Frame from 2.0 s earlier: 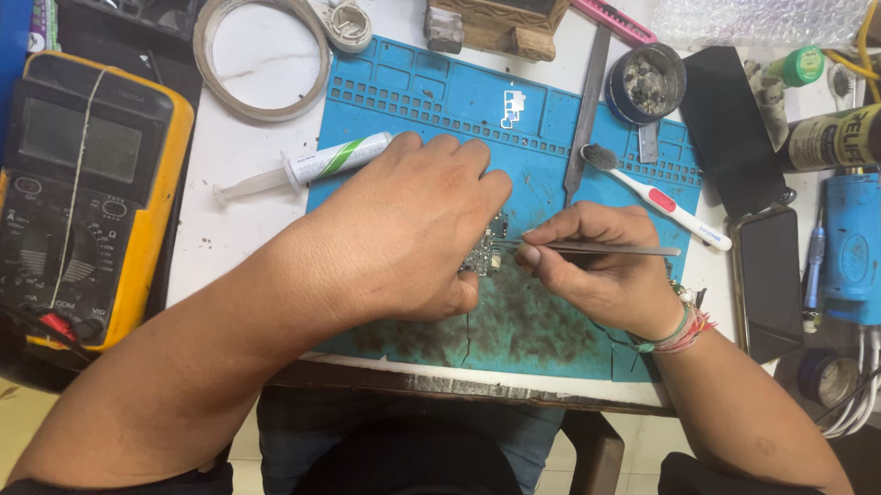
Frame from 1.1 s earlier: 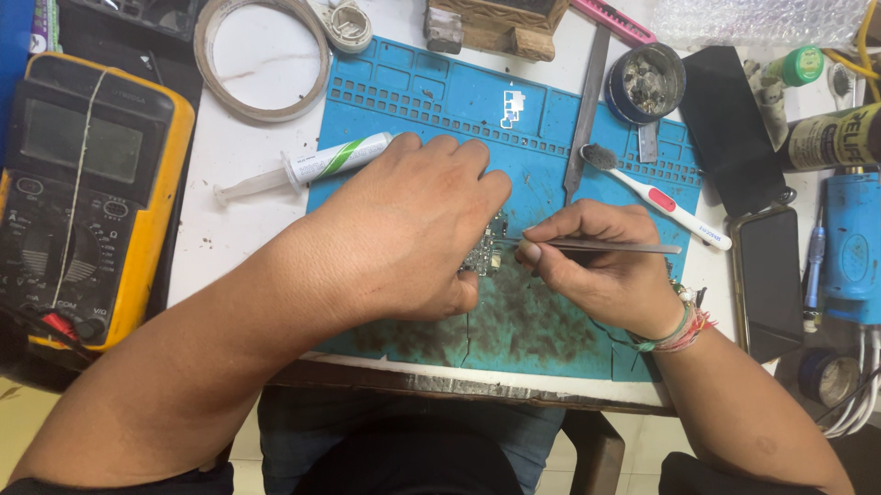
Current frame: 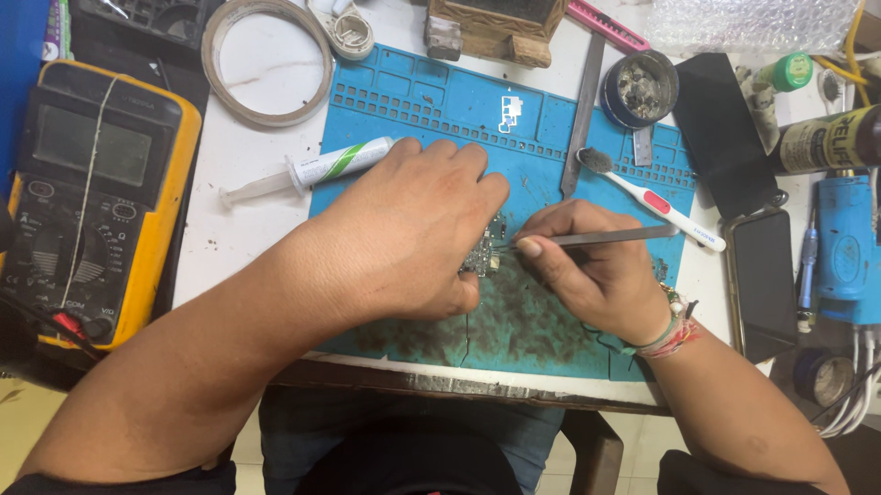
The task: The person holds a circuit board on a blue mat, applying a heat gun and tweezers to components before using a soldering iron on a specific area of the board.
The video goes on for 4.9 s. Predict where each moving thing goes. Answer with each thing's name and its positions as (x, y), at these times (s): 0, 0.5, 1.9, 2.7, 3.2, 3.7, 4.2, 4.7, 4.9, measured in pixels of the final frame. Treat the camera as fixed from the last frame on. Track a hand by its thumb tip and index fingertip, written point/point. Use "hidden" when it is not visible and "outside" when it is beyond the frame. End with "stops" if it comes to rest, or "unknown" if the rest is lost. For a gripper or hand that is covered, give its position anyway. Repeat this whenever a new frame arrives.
small circuit board: (480, 250) hidden (494, 288) (494, 288) (494, 288) (461, 289) (446, 288) stops
metal tweezers: (589, 239) (606, 228) (662, 355) (620, 402) (561, 311) (532, 299) (549, 277) (555, 296) (554, 293)
black and yellow heat gun: hidden hidden hidden (563, 377) (324, 189) (375, 195) (359, 196) (364, 181) (357, 183)
left hand: (459, 286)/(472, 214) (502, 269)/(491, 238) (64, 415)/outside outside/(439, 383) (72, 167)/(199, 129) (379, 70)/(385, 128) (406, 74)/(407, 168) (427, 93)/(446, 154) (418, 103)/(456, 115)
right hand: (529, 245)/(534, 245) (550, 234)/(549, 231) (607, 330)/(629, 319) (557, 375)/(599, 400) (492, 319)/(538, 291) (489, 309)/(508, 275) (523, 274)/(531, 251) (512, 292)/(514, 270) (512, 288)/(513, 267)

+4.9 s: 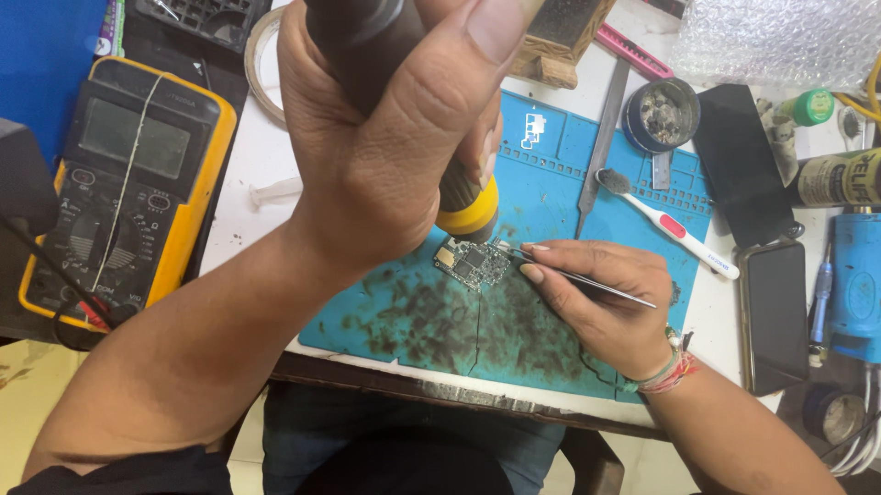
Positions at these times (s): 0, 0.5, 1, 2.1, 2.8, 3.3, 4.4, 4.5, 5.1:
left hand: (490, 37)/(519, 57) (501, 57)/(531, 72) (506, 60)/(537, 71) (500, 59)/(521, 81) (508, 65)/(528, 93) (515, 68)/(526, 98) (505, 42)/(482, 131) (510, 44)/(478, 135) (504, 55)/(505, 99)

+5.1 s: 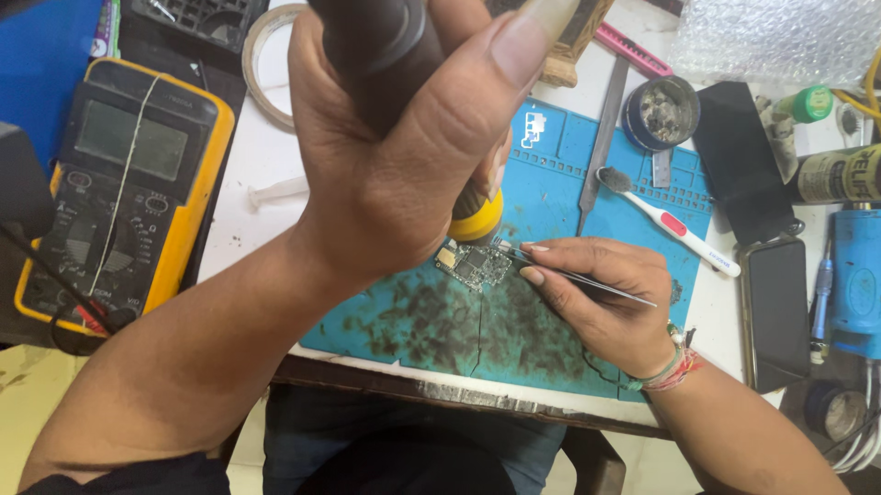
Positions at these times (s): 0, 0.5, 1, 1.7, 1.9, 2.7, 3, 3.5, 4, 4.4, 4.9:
left hand: (508, 54)/(508, 98) (510, 54)/(510, 104) (513, 46)/(498, 129) (508, 51)/(505, 109) (511, 47)/(499, 120) (511, 52)/(510, 105) (521, 59)/(522, 97) (515, 61)/(515, 107) (516, 60)/(507, 119) (514, 62)/(514, 106) (518, 61)/(507, 116)

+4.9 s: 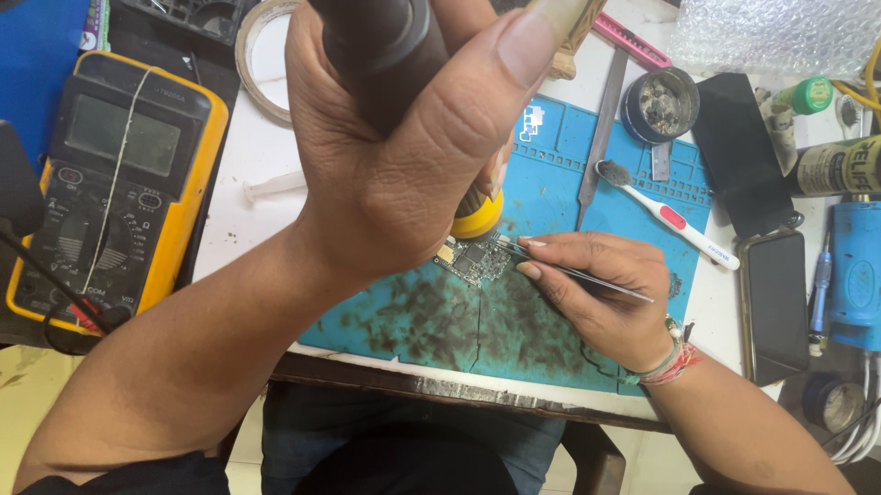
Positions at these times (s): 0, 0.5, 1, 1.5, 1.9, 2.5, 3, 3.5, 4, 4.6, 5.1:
black and yellow heat gun: (427, 117) (427, 118) (425, 117) (424, 118) (423, 119) (423, 120) (424, 121) (391, 114) (344, 112) (349, 112) (353, 110)
left hand: (519, 52)/(507, 110) (518, 53)/(507, 111) (518, 56)/(506, 114) (513, 54)/(510, 105) (513, 54)/(510, 105) (516, 59)/(515, 101) (514, 62)/(513, 103) (480, 35)/(505, 69) (379, 4)/(420, 95) outside/(429, 74) outside/(408, 90)

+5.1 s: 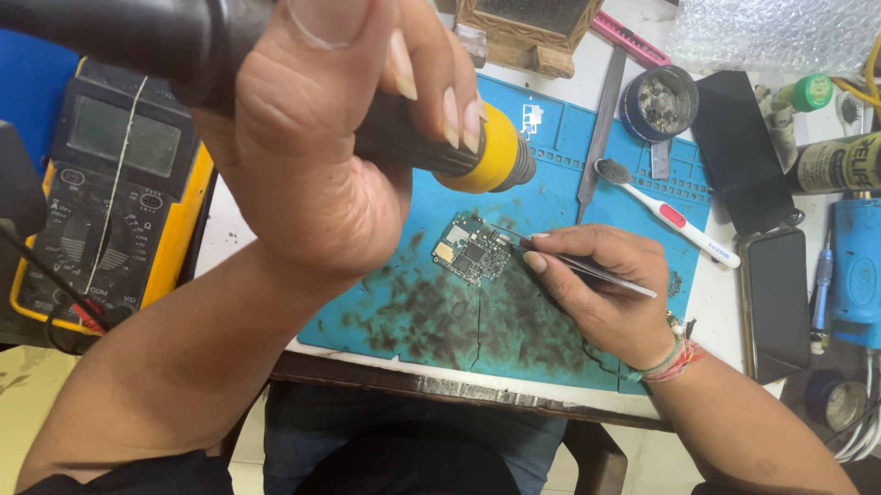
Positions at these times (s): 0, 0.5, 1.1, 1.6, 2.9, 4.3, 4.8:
metal tweezers: (575, 263) (581, 259) (580, 264) (581, 264) (602, 255) (596, 267) (596, 268)
black and yellow heat gun: (344, 107) (317, 89) outside outside hidden hidden hidden
left hand: outside/(399, 88) (257, 108)/(350, 130) outside outside/(23, 291) (476, 276)/(488, 207) (471, 264)/(478, 212) (473, 265)/(479, 212)
right hand: (535, 261)/(537, 241) (540, 252)/(540, 237) (540, 262)/(538, 246) (540, 262)/(542, 246) (556, 250)/(562, 238) (550, 264)/(558, 255) (549, 266)/(557, 257)

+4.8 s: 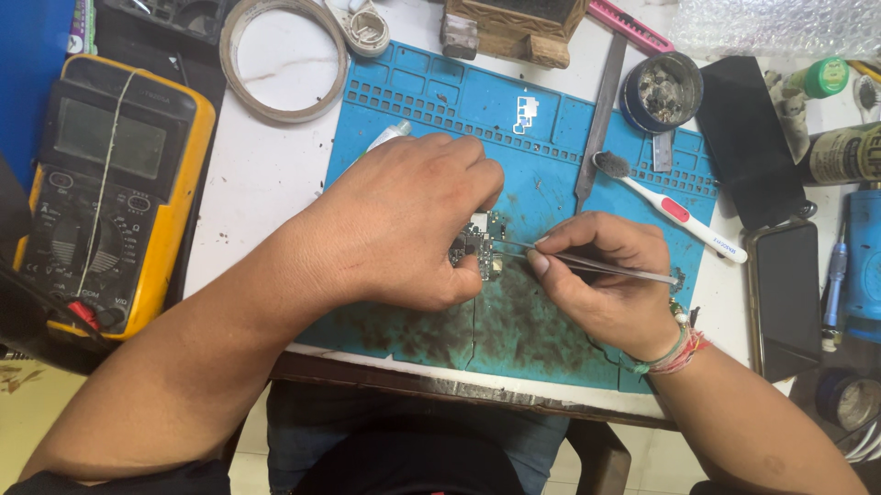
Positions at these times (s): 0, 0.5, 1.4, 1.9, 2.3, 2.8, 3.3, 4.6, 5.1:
small circuit board: (476, 243) (476, 243) (475, 243) (475, 243) (475, 243) (473, 247) (471, 251) (491, 254) (491, 254)
right hand: (540, 261)/(547, 251) (537, 263)/(543, 253) (538, 262)/(543, 253) (539, 260)/(547, 250) (539, 258)/(546, 249) (538, 260)/(544, 251) (556, 247)/(564, 240) (547, 249)/(556, 242) (545, 250)/(554, 243)

